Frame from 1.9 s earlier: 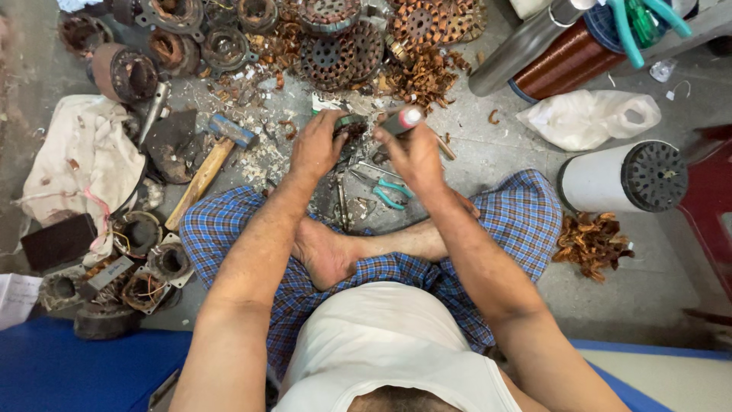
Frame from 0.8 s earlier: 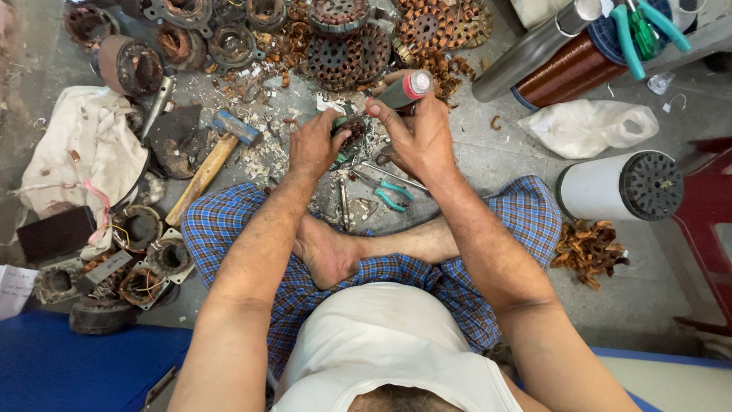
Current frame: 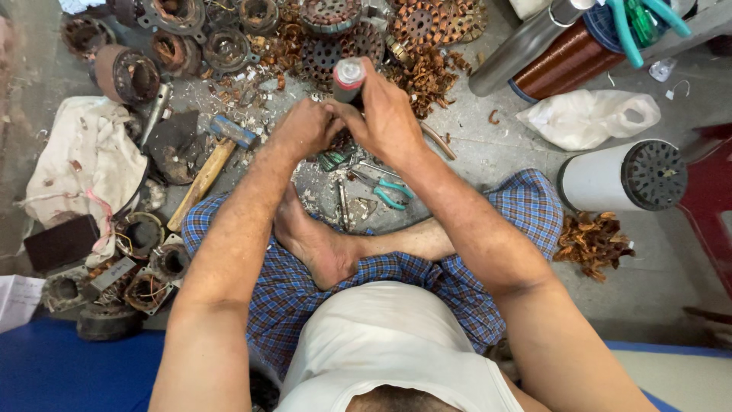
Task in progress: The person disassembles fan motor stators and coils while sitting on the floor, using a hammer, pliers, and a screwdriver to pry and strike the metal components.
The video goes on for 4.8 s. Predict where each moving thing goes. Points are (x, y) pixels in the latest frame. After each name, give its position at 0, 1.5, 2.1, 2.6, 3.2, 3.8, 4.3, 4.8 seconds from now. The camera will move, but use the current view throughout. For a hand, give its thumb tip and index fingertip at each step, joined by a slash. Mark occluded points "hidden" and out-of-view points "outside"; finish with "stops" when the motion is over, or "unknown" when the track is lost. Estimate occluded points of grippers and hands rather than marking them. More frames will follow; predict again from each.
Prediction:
green fan stator with copper coils: (343, 138) (345, 134) (345, 134) (345, 134) (339, 127) stops
chisel with red and green handle: (348, 87) (336, 92) (342, 88) (334, 85) (372, 93) (380, 111) (388, 86) (374, 80)
small hammer with dark brown handle: hidden (406, 83) (654, 89) (417, 164) hidden hidden (400, 165) (400, 165)
left hand: (343, 123)/(332, 123) (345, 118)/(329, 115) (348, 121)/(333, 120) (345, 119)/(333, 113) (329, 133)/(336, 107) (332, 129)/(327, 108) (335, 133)/(335, 107) (336, 134)/(336, 110)
right hand: (330, 105)/(354, 65) (433, 132)/(417, 74) (459, 132)/(453, 66) (423, 173)/(403, 144) (343, 106)/(362, 81) (362, 125)/(383, 103) (366, 103)/(384, 76) (349, 97)/(367, 66)

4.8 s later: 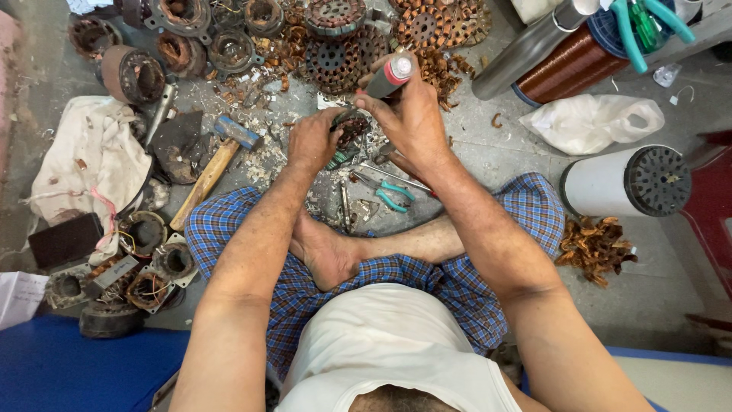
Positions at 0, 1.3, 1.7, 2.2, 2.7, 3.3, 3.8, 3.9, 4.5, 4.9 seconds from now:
chisel with red and green handle: (383, 82) (349, 71) (340, 67) (347, 77) (355, 79) (352, 88) (349, 89) (348, 87) (360, 106) (422, 129)
small hammer with dark brown handle: (406, 167) hidden (418, 171) (444, 86) (688, 76) (462, 53) (445, 100) (435, 141) (427, 155) (418, 169)
left hand: (342, 135)/(343, 111) (355, 118)/(344, 115) (359, 112)/(335, 114) (360, 115)/(340, 113) (361, 117)/(339, 115) (359, 115)/(339, 113) (357, 116)/(334, 114) (357, 116)/(333, 115) (336, 121)/(337, 112) (341, 126)/(349, 104)
right hand: (357, 99)/(376, 68) (347, 111)/(361, 66) (435, 190)/(431, 169) (461, 134)/(465, 97) (472, 135)/(487, 70) (520, 130)/(519, 82) (475, 147)/(459, 108) (450, 163)/(438, 140) (343, 126)/(356, 89) (400, 136)/(412, 117)

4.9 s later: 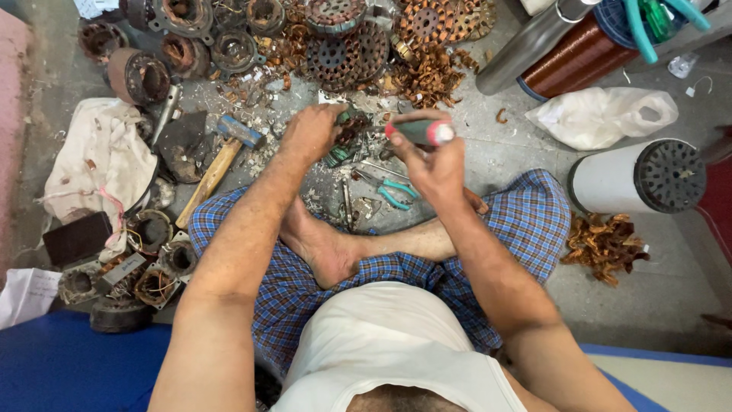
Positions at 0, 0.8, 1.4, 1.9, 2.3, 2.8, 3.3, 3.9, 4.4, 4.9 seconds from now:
chisel with red and green handle: (415, 132) (397, 118) (396, 84) (389, 79) (387, 78) (403, 109) (405, 161) (408, 156) (408, 150) (386, 107)
left hand: (338, 131)/(345, 109) (326, 127)/(341, 103) (324, 133)/(339, 105) (325, 134)/(341, 107) (325, 134)/(340, 108) (328, 133)/(340, 106) stops
right hand: (393, 139)/(405, 120) (376, 124)/(388, 108) (374, 95)/(392, 73) (365, 90)/(387, 67) (362, 90)/(384, 68) (383, 115)/(399, 93) (387, 166)/(403, 148) (389, 162)/(406, 143) (387, 159)/(405, 138) (368, 115)/(382, 92)

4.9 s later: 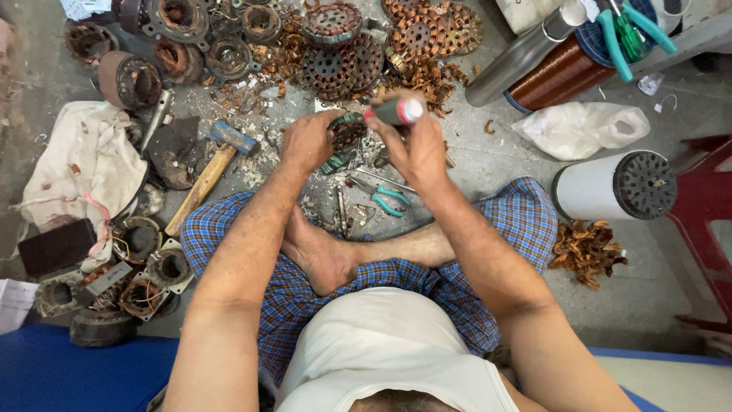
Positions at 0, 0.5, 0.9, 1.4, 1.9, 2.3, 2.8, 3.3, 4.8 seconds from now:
chisel with red and green handle: (389, 112) (352, 81) (340, 75) (335, 76) (339, 82) (334, 83) (334, 80) (334, 96) (385, 156)
small hammer with dark brown handle: (409, 174) (415, 174) (418, 174) (426, 116) (596, 50) (620, 59) (487, 66) (411, 84) (411, 179)
left hand: (328, 135)/(344, 115) (352, 121)/(335, 122) (351, 116)/(337, 113) (346, 117)/(331, 110) (348, 124)/(332, 124) (345, 121)/(327, 118) (345, 117)/(329, 115) (344, 126)/(330, 120) (331, 134)/(336, 109)
right hand: (371, 120)/(385, 97) (339, 99)/(359, 61) (401, 161)/(406, 139) (444, 152)/(444, 118) (491, 117)/(488, 63) (559, 103)/(573, 46) (450, 121)/(438, 51) (452, 136)/(445, 100) (365, 161)/(374, 145)

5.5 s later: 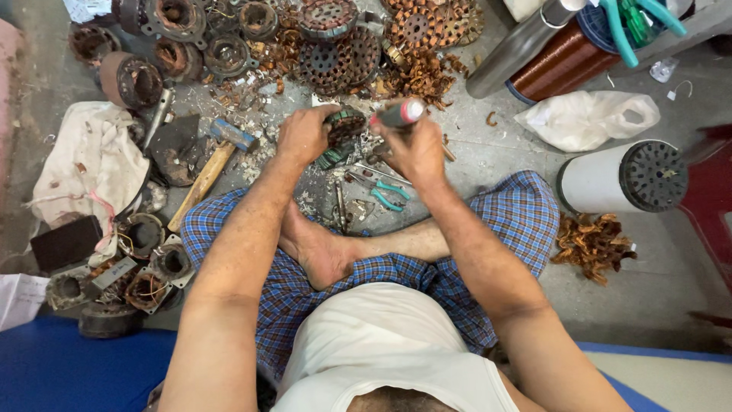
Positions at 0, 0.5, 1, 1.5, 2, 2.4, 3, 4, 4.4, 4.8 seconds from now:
chisel with red and green handle: (395, 116) (392, 83) (386, 83) (372, 81) (353, 78) (348, 82) (350, 88) (343, 83) (339, 75) (359, 111)
small hammer with dark brown handle: (406, 175) (406, 175) (406, 175) (406, 175) (415, 163) (421, 156) (568, 40) (412, 87) (422, 159) (430, 174)
left hand: (329, 129)/(339, 110) (329, 130)/(339, 111) (326, 133)/(339, 110) (321, 130)/(345, 109) (356, 118)/(345, 114) (354, 119)/(339, 115) (355, 121)/(338, 117) (347, 117)/(333, 113) (349, 119)/(328, 111) (337, 136)/(341, 121)
right hand: (378, 128)/(386, 107) (371, 99)/(388, 77) (364, 99)/(381, 76) (354, 102)/(373, 76) (362, 123)/(370, 83) (429, 170)/(423, 150) (481, 120)/(472, 62) (434, 137)/(436, 70) (427, 172)/(419, 145) (333, 131)/(348, 84)

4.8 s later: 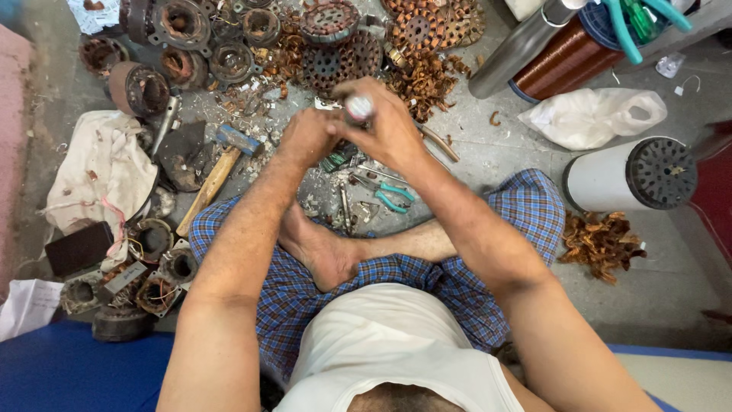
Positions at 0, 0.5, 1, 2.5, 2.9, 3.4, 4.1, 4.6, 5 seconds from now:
chisel with red and green handle: (357, 113) (388, 129) (386, 126) (353, 83) (333, 65) (339, 74) (348, 87) (351, 86) (352, 82)
small hammer with dark brown handle: (431, 173) (441, 190) (441, 190) hidden hidden (413, 168) (414, 80) (494, 41) (662, 63)
left hand: (338, 139)/(342, 124) (336, 140)/(344, 117) (330, 138)/(331, 117) (342, 129)/(338, 116) (352, 114)/(339, 116) (354, 117)/(334, 121) (356, 118)/(335, 118) stops
right hand: (332, 133)/(346, 87) (365, 139)/(375, 126) (366, 139)/(374, 130) (334, 105)/(352, 81) (345, 108)/(353, 70) (420, 189)/(424, 163) (456, 139)/(455, 76) (513, 102)/(513, 46) (480, 138)/(480, 84)

